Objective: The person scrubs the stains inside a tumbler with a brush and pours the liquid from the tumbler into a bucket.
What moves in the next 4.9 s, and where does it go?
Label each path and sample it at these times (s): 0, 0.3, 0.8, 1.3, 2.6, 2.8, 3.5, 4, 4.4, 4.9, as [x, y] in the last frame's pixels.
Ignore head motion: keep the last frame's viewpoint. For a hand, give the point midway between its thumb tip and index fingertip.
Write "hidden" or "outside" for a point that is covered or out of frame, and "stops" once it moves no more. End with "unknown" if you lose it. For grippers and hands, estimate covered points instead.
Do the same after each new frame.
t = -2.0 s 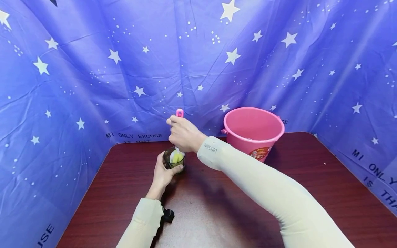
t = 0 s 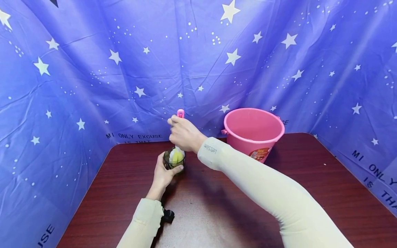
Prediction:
sponge brush with pink handle: [178, 138] [177, 140] [177, 140] [178, 139] [181, 138] [182, 138] [183, 137] [185, 136] [187, 135] [189, 136]
right hand: [182, 139] [181, 142] [180, 140] [181, 140] [184, 137] [185, 137] [188, 136] [189, 135] [191, 134] [195, 135]

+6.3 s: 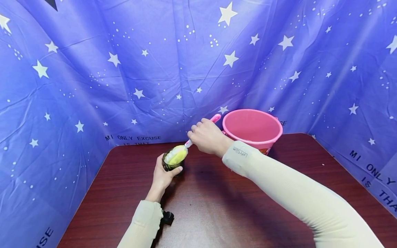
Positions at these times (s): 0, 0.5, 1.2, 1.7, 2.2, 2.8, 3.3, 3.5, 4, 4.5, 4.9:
sponge brush with pink handle: [194, 139] [195, 139] [197, 138] [198, 139] [199, 140] [201, 142] [202, 144] stops
right hand: [200, 137] [201, 138] [203, 137] [205, 137] [205, 139] [208, 141] [210, 143] stops

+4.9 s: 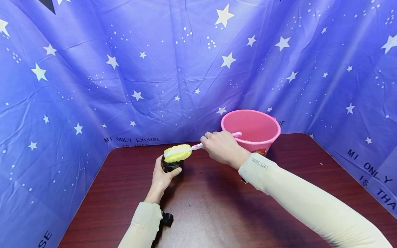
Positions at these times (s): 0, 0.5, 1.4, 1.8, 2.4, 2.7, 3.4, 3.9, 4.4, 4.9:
sponge brush with pink handle: [203, 145] [206, 147] [208, 151] [209, 153] [210, 155] [211, 155] [215, 156] [220, 158] [224, 160] [228, 164]
right hand: [210, 145] [212, 148] [216, 152] [216, 154] [218, 156] [219, 157] [223, 158] [228, 160] [232, 163] [237, 166]

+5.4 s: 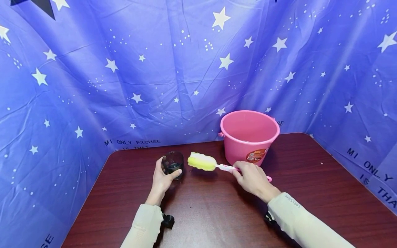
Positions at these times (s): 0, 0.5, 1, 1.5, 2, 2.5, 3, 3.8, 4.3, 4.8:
sponge brush with pink handle: [230, 169] [230, 172] [231, 173] [231, 176] [231, 177] [230, 178] [230, 179] [230, 182] stops
right hand: [237, 171] [238, 175] [239, 177] [239, 179] [238, 180] [236, 181] [236, 183] [237, 187] stops

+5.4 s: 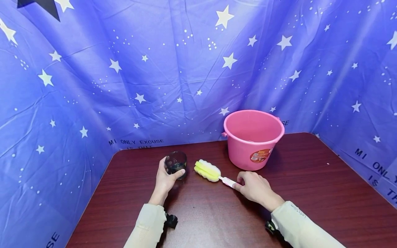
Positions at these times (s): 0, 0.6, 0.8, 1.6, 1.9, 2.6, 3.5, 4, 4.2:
right hand: [242, 186] [240, 176] [240, 174] [247, 163] [251, 158] [259, 153] [271, 148] [277, 146] [279, 144]

